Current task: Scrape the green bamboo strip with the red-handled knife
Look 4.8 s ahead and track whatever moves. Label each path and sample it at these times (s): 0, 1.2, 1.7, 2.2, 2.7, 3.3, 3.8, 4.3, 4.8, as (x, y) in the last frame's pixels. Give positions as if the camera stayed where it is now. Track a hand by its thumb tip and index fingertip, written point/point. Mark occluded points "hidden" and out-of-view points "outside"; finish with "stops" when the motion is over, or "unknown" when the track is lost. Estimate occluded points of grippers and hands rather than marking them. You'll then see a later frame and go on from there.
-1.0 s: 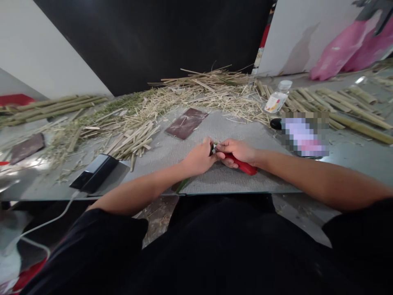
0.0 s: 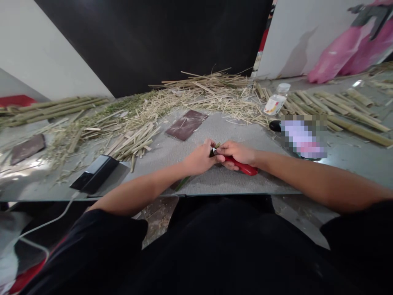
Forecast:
red-handled knife: (238, 164) (236, 158) (234, 172) (228, 214) (223, 196) (236, 156) (238, 159) (235, 162) (238, 160)
left hand: (225, 157)/(215, 149) (219, 147)/(210, 144) (212, 147)/(208, 140) (208, 150)/(207, 141) (208, 150)/(207, 140) (213, 150)/(211, 144) (228, 155)/(216, 148) (222, 152)/(214, 151) (230, 157)/(215, 151)
right hand: (213, 151)/(223, 161) (218, 134)/(225, 147) unknown

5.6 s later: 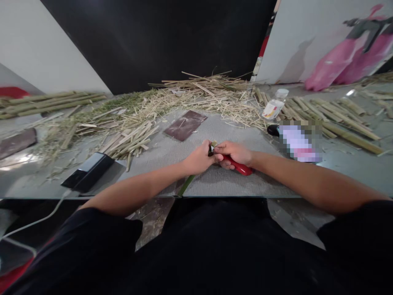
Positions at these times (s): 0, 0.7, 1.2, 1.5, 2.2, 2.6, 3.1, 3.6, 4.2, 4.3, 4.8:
left hand: (223, 156)/(213, 151) (224, 157)/(212, 151) (228, 158)/(211, 152) (224, 155)/(211, 153) (222, 158)/(213, 151) (224, 158)/(212, 151) (221, 157)/(213, 150) (215, 150)/(209, 148) (214, 152)/(211, 146) (214, 152)/(211, 146) (222, 159)/(212, 149)
right hand: (212, 150)/(220, 158) (212, 151)/(221, 159) (212, 152)/(221, 160) (211, 150)/(220, 158) (212, 152)/(221, 161) (212, 153)/(222, 161) (211, 151)/(221, 160) (217, 137)/(221, 148) (216, 143)/(222, 146) (217, 141)/(222, 147) (214, 150)/(220, 161)

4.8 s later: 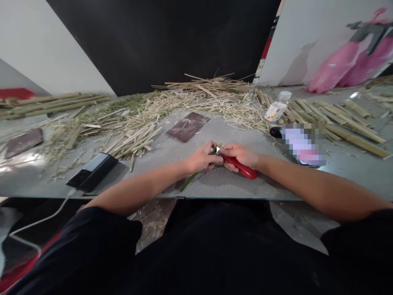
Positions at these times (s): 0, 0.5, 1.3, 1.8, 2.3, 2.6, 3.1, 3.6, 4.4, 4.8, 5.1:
green bamboo strip: (200, 167) (198, 168) (198, 168) (199, 168) (199, 166) (199, 163) (197, 162) (201, 157) stops
red-handled knife: (238, 165) (235, 168) (234, 169) (237, 167) (242, 154) (238, 161) stops
left hand: (225, 160)/(215, 150) (222, 151)/(213, 153) (221, 152)/(213, 153) (225, 154)/(215, 154) (219, 160)/(213, 150) (208, 158)/(211, 146) (206, 153)/(207, 145) (211, 155)/(209, 145) (216, 157)/(218, 146) stops
right hand: (217, 151)/(223, 162) (215, 152)/(221, 157) (215, 151)/(222, 158) (217, 156)/(223, 159) (225, 136)/(229, 146) (221, 140)/(225, 152) stops

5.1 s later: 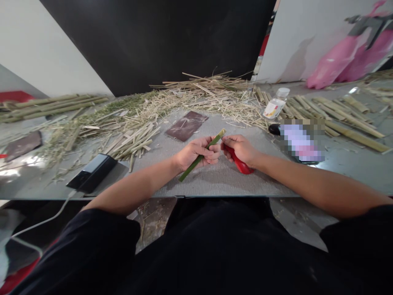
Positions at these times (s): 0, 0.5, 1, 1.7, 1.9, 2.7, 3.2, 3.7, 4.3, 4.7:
green bamboo strip: (202, 156) (201, 156) (201, 162) (199, 167) stops
red-handled knife: (236, 159) (237, 158) (236, 161) (237, 165) (237, 166) (234, 168) (236, 160) (237, 166) stops
left hand: (216, 155)/(215, 144) (213, 154)/(215, 144) (210, 154)/(215, 147) (221, 160)/(218, 151) (230, 162)/(217, 155) (227, 154)/(218, 155) (228, 156)/(217, 151) stops
right hand: (220, 137)/(223, 148) (222, 135)/(223, 146) (219, 146)/(221, 158) (217, 152)/(222, 163) (216, 154)/(224, 163) (214, 153)/(221, 161) (219, 144)/(224, 155) (215, 154)/(223, 162) stops

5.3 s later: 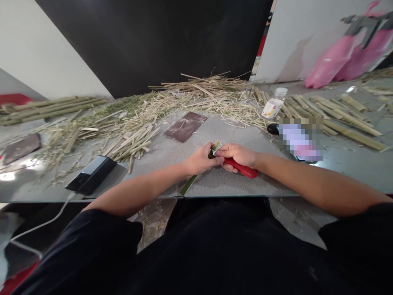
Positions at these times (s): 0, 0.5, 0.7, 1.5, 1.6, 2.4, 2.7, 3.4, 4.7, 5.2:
left hand: (227, 159)/(216, 154) (224, 155)/(216, 153) (224, 158)/(216, 153) (223, 159)/(215, 152) (223, 159)/(215, 152) (219, 155)/(214, 153) (222, 154)/(213, 151) (220, 151)/(212, 151) (221, 157)/(213, 151) (225, 156)/(214, 152)

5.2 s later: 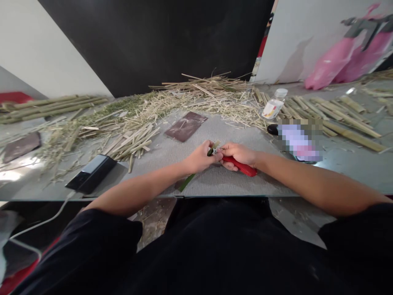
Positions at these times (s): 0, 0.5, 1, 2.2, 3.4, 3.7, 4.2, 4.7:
red-handled knife: (236, 164) (232, 166) (235, 165) (234, 156) (235, 167) stops
left hand: (225, 155)/(215, 152) (218, 150)/(211, 153) (219, 154)/(212, 153) (221, 154)/(216, 151) (223, 157)/(217, 156) (221, 153)/(219, 159) (223, 156)/(217, 156) (221, 157)/(213, 155)
right hand: (214, 152)/(222, 160) (214, 149)/(221, 158) (213, 151)/(221, 159) (217, 141)/(223, 146) (213, 152)/(221, 161) stops

